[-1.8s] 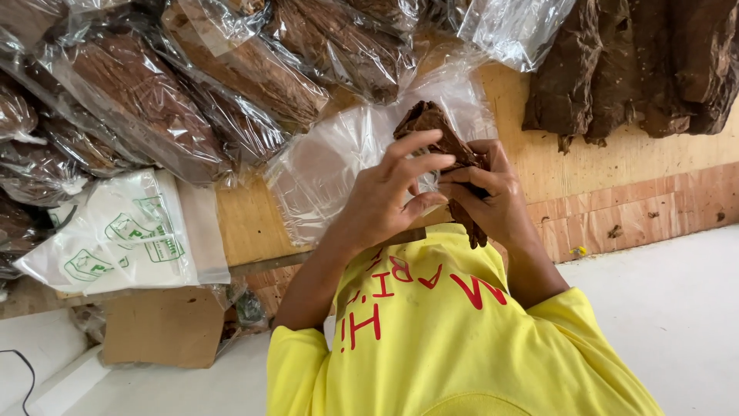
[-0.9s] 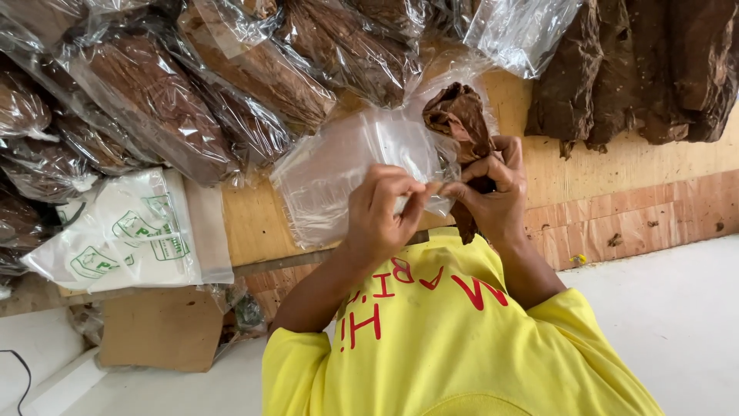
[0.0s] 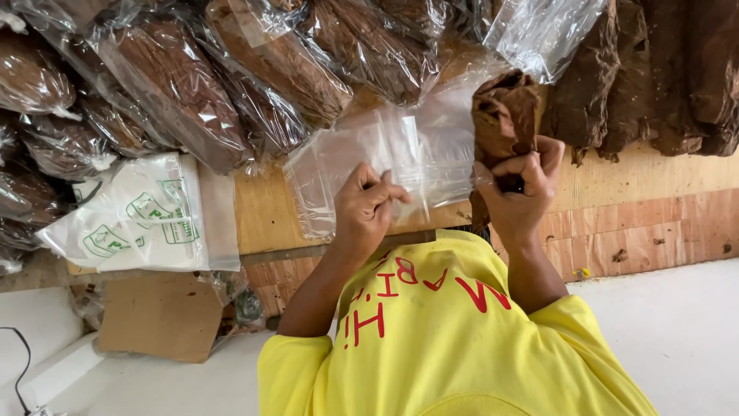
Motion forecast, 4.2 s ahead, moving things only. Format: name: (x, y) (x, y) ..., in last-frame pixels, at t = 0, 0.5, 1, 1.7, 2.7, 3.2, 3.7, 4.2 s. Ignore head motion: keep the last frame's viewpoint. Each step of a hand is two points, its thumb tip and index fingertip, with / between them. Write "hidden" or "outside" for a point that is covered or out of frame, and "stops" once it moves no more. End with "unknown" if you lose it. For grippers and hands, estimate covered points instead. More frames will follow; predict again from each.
rolled bundle of brown tobacco leaves: (503, 144) (510, 205) (466, 196) (448, 186) (451, 191) (456, 179) (431, 157) (416, 190)
clear plastic bag: (427, 162) (446, 148) (453, 148) (445, 152) (452, 159) (466, 168) (455, 165) (433, 187)
clear plastic bag: hidden hidden hidden hidden (438, 82) (456, 94) (472, 113) (435, 134)
left hand: (401, 186)/(416, 201) (411, 180)/(434, 130) (407, 190)/(451, 138) (454, 216)/(490, 193) (469, 241)/(501, 226) (476, 270)/(523, 267) (396, 166)/(355, 130) (396, 150)/(373, 131)
right hand: (478, 163)/(501, 174) (508, 228)/(510, 224) (482, 214)/(462, 219) (471, 211)/(465, 195) (467, 179)/(448, 166) (500, 131)/(444, 125) (464, 150)/(436, 147) (424, 197)/(396, 167)

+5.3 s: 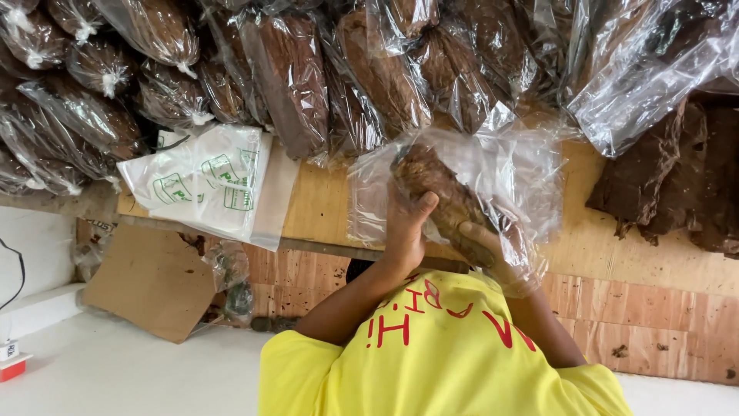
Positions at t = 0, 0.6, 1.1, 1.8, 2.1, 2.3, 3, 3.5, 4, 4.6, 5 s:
rolled bundle of brown tobacco leaves: (448, 203) (434, 197) (392, 177) (377, 176) (380, 178) (355, 181) (372, 183) (406, 192) (472, 204) (466, 240) (451, 232)
clear plastic bag: (464, 208) (455, 204) (415, 179) (396, 178) (394, 179) (375, 183) (391, 184) (418, 193) (480, 194) (470, 228) (452, 224)
clear plastic bag: (508, 179) (508, 179) (508, 179) (522, 170) (562, 155) (514, 169) stops
left hand: (437, 191)/(410, 162) (458, 194)/(446, 182) (398, 169)/(395, 161) (368, 158)/(376, 151) (360, 171)/(368, 156) (328, 174)/(332, 153) (358, 176)/(368, 163) (388, 177)/(410, 164) (401, 208)/(397, 189) (456, 275)/(479, 211) (476, 249)/(478, 244)
right hand: (441, 217)/(456, 188) (442, 223)/(458, 198) (513, 242)/(545, 171) (537, 216)/(549, 219) (604, 195)/(609, 198) (580, 211)/(571, 206) (498, 234)/(496, 242) (417, 261)/(422, 221) (602, 199)/(560, 188) (490, 199)/(478, 214) (481, 169)/(443, 165)

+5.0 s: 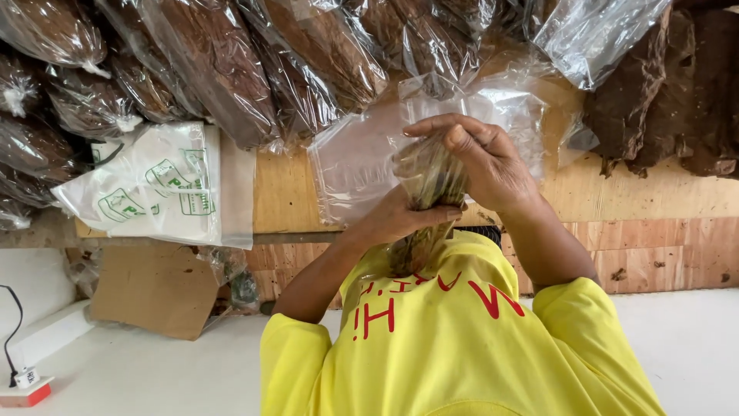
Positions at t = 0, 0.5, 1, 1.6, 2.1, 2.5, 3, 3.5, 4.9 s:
rolled bundle of brown tobacco leaves: (425, 202) (414, 226) (403, 238) (371, 250) hidden hidden hidden hidden (475, 90)
clear plastic bag: (425, 194) (414, 214) (409, 226) (376, 244) (385, 242) (385, 246) (387, 245) (398, 242) (472, 99)
left hand: (456, 214)/(458, 207) (457, 193)/(462, 213) (451, 201)/(453, 217) (429, 199)/(437, 222) (439, 246)/(407, 256) (433, 239)/(396, 252) (444, 238)/(413, 250) (448, 250)/(427, 250) (425, 150)/(423, 150)
right hand: (443, 130)/(402, 131) (419, 134)/(378, 130) (420, 165)/(398, 122) (433, 171)/(417, 173) (459, 226)/(460, 225) (515, 241)/(496, 232) (445, 229)/(436, 224) (476, 232)/(465, 249) (432, 161)/(434, 160)

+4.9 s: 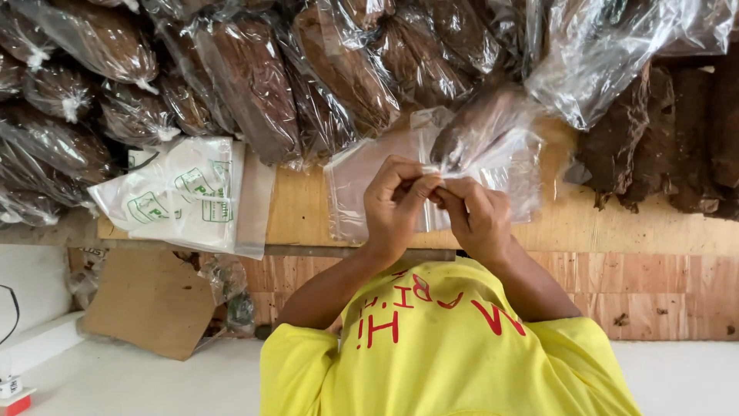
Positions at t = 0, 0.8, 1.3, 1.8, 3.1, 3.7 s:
rolled bundle of brown tobacco leaves: (479, 127) (440, 236) (430, 250) (417, 244) (405, 249) (410, 225)
clear plastic bag: (476, 134) (440, 229) (432, 243) (417, 239) (407, 244) (407, 221)
left hand: (433, 175)/(431, 176) (440, 189)/(439, 185) (440, 203)/(439, 199) (422, 183)/(424, 178) (432, 192)/(423, 191) (384, 156)/(384, 151)
right hand: (439, 187)/(440, 186) (451, 178)/(453, 170) (439, 204)/(445, 196) (433, 196)/(431, 194) (443, 175)/(440, 176) (406, 229)/(412, 178)

